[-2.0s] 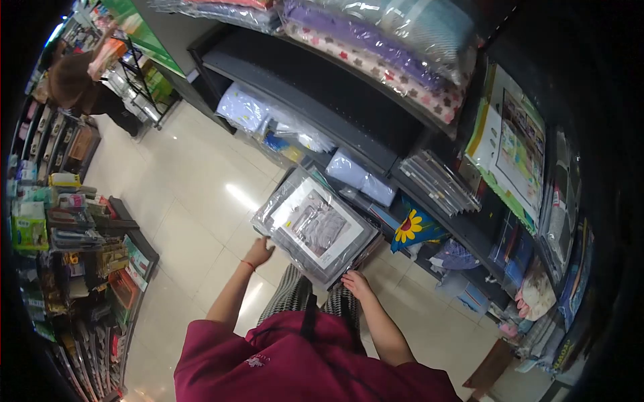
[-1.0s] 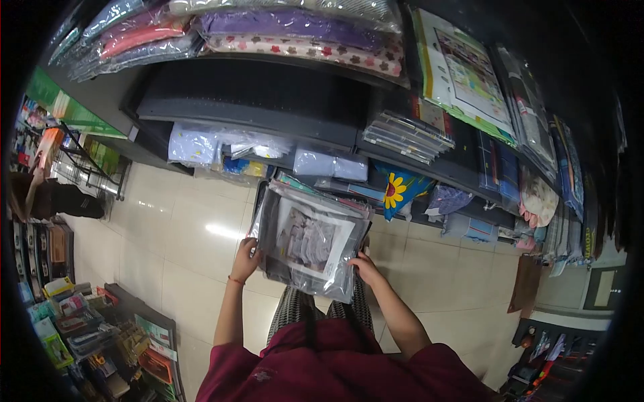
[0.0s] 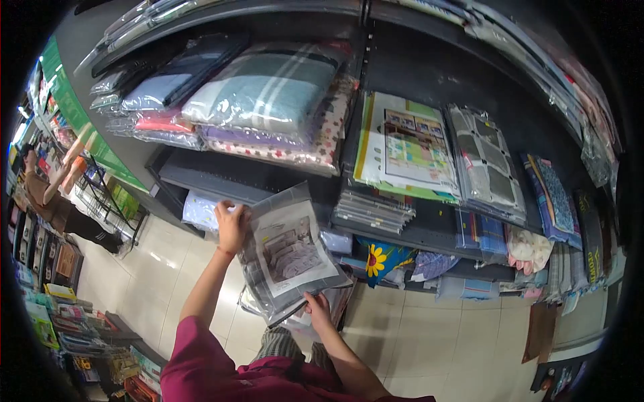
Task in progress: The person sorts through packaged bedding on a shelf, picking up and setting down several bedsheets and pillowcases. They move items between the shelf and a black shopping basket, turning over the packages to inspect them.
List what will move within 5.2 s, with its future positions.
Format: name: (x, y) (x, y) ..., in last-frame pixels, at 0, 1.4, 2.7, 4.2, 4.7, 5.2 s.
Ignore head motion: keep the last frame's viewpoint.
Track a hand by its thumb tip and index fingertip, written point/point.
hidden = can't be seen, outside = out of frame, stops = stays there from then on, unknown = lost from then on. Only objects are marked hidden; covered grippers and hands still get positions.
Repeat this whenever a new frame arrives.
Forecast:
grey bedding package with grey bed photo: (288, 253) (283, 190) (283, 190) (283, 190) hidden hidden
grey bedding package with plaid bed photo: (327, 299) (327, 299) (293, 301) (280, 280) (305, 199) (300, 195)
bright pink bedding package with red stripes: hidden hidden (329, 306) (329, 306) (329, 306) (282, 290)
left hand: (247, 215)/(245, 210) (231, 260)/(233, 256) (238, 284)/(241, 278) (209, 224)/(213, 218) (257, 191)/(256, 176) (226, 304)/(229, 297)
right hand: (306, 294)/(309, 295) (272, 285)/(272, 285) (307, 332)/(312, 329) (275, 316)/(286, 307) (280, 235)/(281, 231) (312, 290)/(312, 291)

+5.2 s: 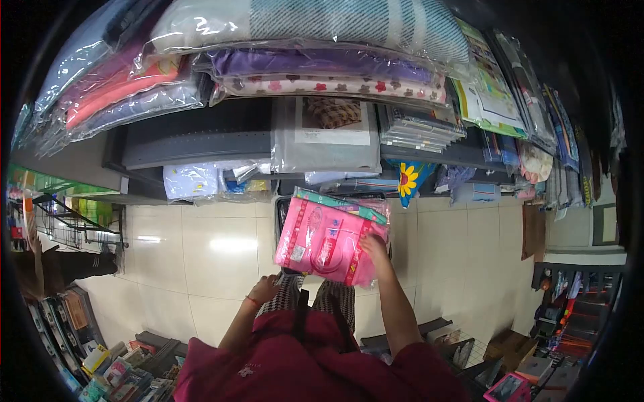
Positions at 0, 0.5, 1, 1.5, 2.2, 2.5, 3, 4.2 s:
bright pink bedding package with red stripes: (326, 241) (331, 243) (334, 243) (334, 267) (337, 139) (334, 128) stops
teal floral bedsheet package: (342, 205) (342, 205) (342, 205) (342, 205) (342, 205) (342, 205) (336, 235) (334, 241)
left hand: (280, 287)/(277, 277) (291, 251)/(275, 242) (294, 253)/(291, 250) (297, 274)/(297, 263) (296, 156)/(287, 134) (253, 311)/(245, 297) (285, 244)/(284, 231) (286, 253)/(276, 251)
right hand: (369, 235)/(367, 234) (367, 273)/(380, 270) (367, 267)/(373, 268) (377, 290)/(374, 290) (328, 172)/(325, 168) (322, 143)/(319, 140) (371, 268)/(363, 264) (361, 277)/(359, 268)

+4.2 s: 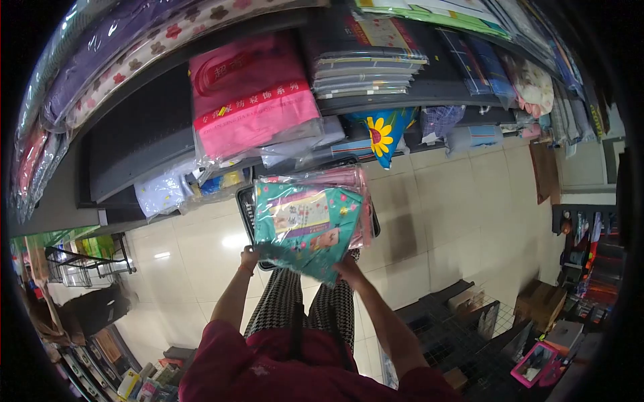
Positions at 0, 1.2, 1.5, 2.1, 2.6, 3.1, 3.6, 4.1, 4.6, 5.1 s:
bright pink bedding package with red stripes: (252, 95) (252, 95) (248, 100) (195, 127) (159, 145) (135, 151) (138, 155) (158, 152) (154, 153) (158, 138)
left hand: (259, 247)/(251, 246) (202, 183)/(194, 173) (209, 125)/(199, 125) (152, 132)/(160, 128) (128, 154)/(130, 150) (126, 187)/(120, 173) (149, 201)/(151, 192) (140, 169)/(151, 171) (133, 174)/(141, 177) (163, 220)/(171, 222)
right hand: (333, 265)/(332, 253) (346, 263)/(348, 259) (343, 300)/(341, 297) (287, 320)/(285, 318) (268, 307)/(268, 305) (248, 297)/(252, 296) (145, 184)/(147, 177) (184, 155)/(189, 154) (189, 150)/(196, 152) (224, 228)/(223, 220)

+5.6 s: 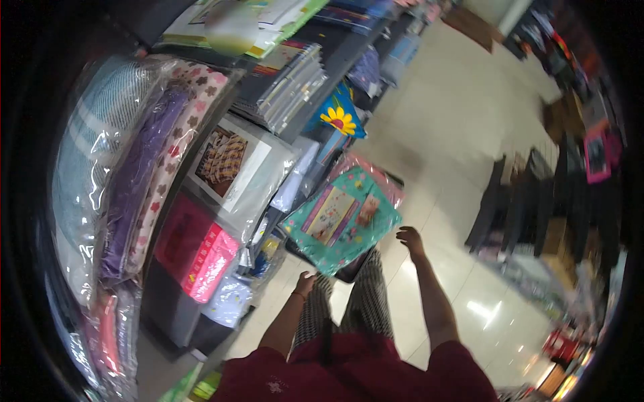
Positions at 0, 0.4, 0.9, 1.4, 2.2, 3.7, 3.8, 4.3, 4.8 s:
teal floral bedsheet package: (340, 220) (338, 222) (372, 212) (371, 186) (364, 210) (330, 226) (309, 220) (282, 173) (259, 150)
left hand: (317, 276)/(308, 271) (327, 263)/(321, 268) (335, 273)/(328, 265) (315, 286)/(294, 270) (272, 315)/(252, 294) (227, 264)/(221, 245) (183, 233)/(173, 211) (250, 277)/(240, 264) (274, 289)/(273, 278)
right hand: (404, 231)/(400, 228) (384, 216)/(389, 205) (438, 202)/(428, 196) (469, 185)/(457, 175) (485, 215)/(473, 205) (423, 284)/(418, 279) (408, 283)/(402, 276) (301, 212)/(299, 208) (303, 182)/(305, 192)

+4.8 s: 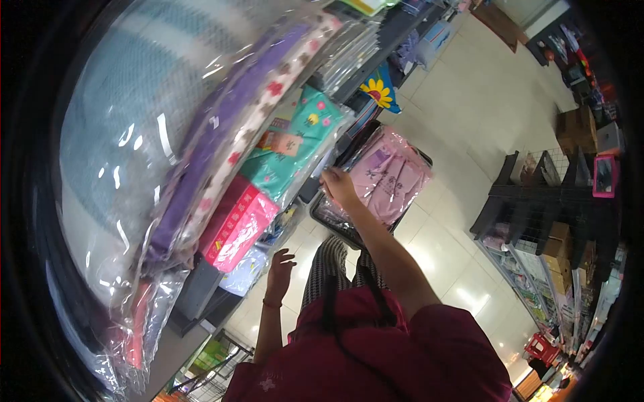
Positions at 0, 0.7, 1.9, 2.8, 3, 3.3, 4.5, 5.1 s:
light pink pillowcase in clear bag: (384, 179) (384, 179) (392, 174) (369, 222) (366, 256) (307, 310) (233, 332) (237, 323)
left hand: (290, 264)/(290, 254) (362, 256)/(358, 253) (406, 212)/(400, 198) (353, 256)/(330, 240) (324, 301)/(306, 278) (283, 334)/(268, 311) (220, 327)/(211, 313) (230, 323)/(221, 311)
right hand: (323, 172)/(323, 181) (442, 193)/(442, 192) (430, 180)/(433, 182) (416, 200)/(410, 194) (413, 187)/(408, 160) (334, 262)/(305, 241) (264, 335)/(242, 313) (246, 319)/(237, 318)

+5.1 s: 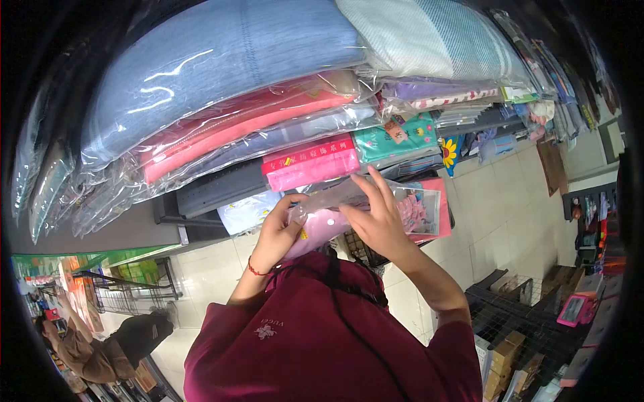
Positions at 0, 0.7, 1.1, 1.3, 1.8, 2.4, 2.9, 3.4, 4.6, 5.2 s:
light pink pillowcase in clear bag: (327, 218) (330, 223) (325, 218) (326, 219) (313, 218) (314, 221) (317, 210) (298, 231) (292, 174) (290, 146)
left hand: (303, 219)/(306, 201) (308, 224)/(315, 203) (307, 218)/(308, 195) (307, 220)/(308, 197) (299, 216)/(302, 184) (295, 220)/(297, 182) (295, 215)/(299, 186) (352, 266)/(360, 256) (310, 219)/(306, 206) (307, 160)/(301, 156)
right hand: (351, 216)/(348, 207) (347, 213)/(345, 209) (351, 202)/(338, 192) (344, 203)/(337, 195) (343, 217)/(337, 206) (352, 222)/(344, 210) (352, 216)/(343, 195) (370, 227)/(354, 231) (322, 110)/(320, 105) (317, 111)/(314, 103)

